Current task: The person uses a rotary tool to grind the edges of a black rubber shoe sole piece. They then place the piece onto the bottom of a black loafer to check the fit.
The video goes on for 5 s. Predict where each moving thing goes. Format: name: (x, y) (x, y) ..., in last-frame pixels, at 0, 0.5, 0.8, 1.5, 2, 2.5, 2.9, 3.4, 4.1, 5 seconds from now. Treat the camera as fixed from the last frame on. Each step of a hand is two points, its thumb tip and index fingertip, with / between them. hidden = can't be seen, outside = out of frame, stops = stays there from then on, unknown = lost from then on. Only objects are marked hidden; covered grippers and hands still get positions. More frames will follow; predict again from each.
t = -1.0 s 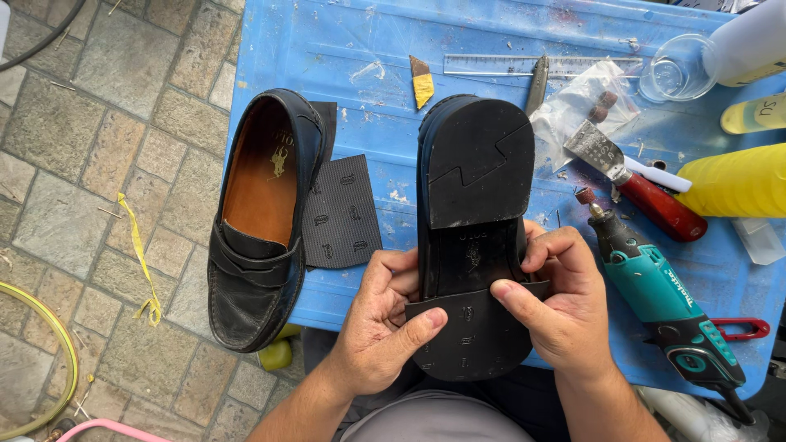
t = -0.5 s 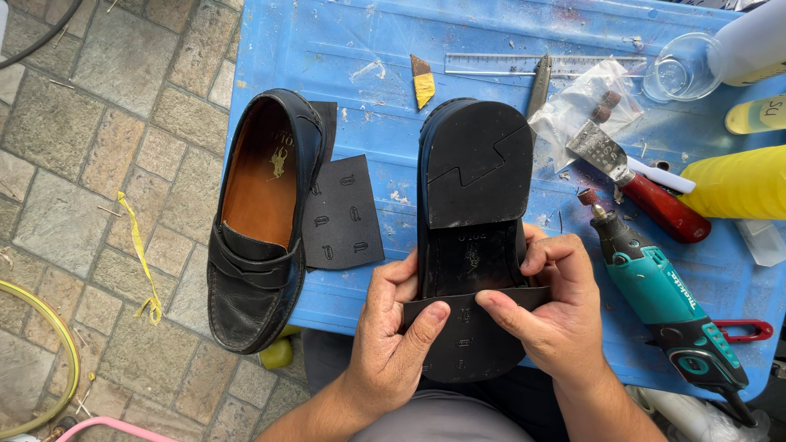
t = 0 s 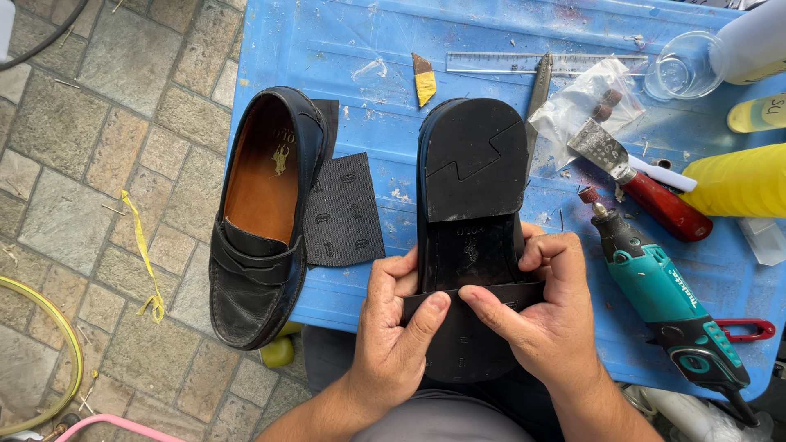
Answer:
black leather loafer: (473, 228) (455, 193) (445, 191) (460, 46) (459, 51) (452, 171) (452, 178) (454, 179) (456, 177) (476, 166)
black rubber half-sole piece: (472, 331) (451, 296) (446, 286) (469, 175) (438, 163) (446, 262) (446, 271) (448, 272) (451, 271) (457, 279)
left hand: (436, 297)/(432, 258) (438, 243)/(418, 202) (426, 220)/(410, 192) (445, 284)/(483, 229) (482, 262)/(479, 217) (409, 208)/(399, 180) (408, 218)/(399, 200) (410, 213)/(403, 208) (413, 208)/(406, 206) (415, 258)/(399, 247)
right hand: (468, 295)/(527, 263) (453, 233)/(500, 187) (450, 218)/(492, 179) (489, 45)/(508, 46) (472, 55)/(497, 49) (455, 199)/(501, 174) (494, 216)/(511, 223) (497, 217)/(515, 227) (498, 217)/(515, 219) (499, 250)/(532, 243)

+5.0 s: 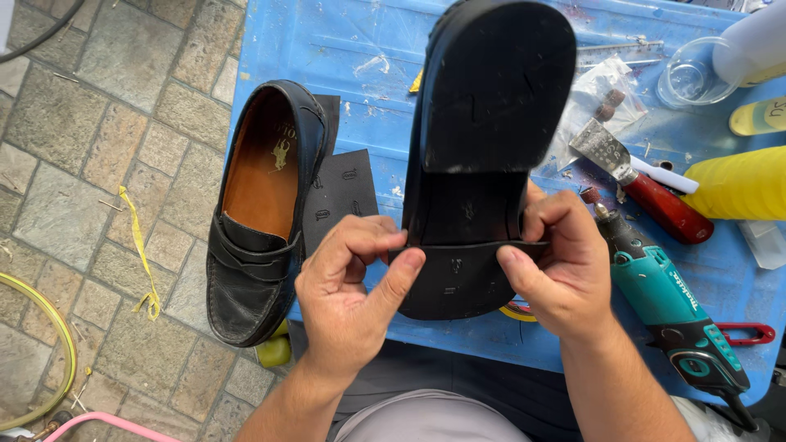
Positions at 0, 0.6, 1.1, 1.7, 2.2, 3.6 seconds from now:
black leather loafer: (479, 166) (497, 168) (494, 172) (456, 165) (459, 171) (479, 159)
black rubber half-sole piece: (458, 280) (465, 293) (459, 299) (451, 270) (307, 317) (425, 309)
left hand: (416, 258)/(400, 247) (435, 288)/(407, 280) (433, 288)/(400, 270) (399, 242)/(389, 227) (301, 199)/(377, 223) (420, 266)/(445, 246)
right hand: (500, 251)/(533, 245) (494, 274)/(539, 268) (493, 282)/(539, 283) (486, 234)/(514, 227) (451, 229)/(475, 205) (428, 291)/(483, 198)

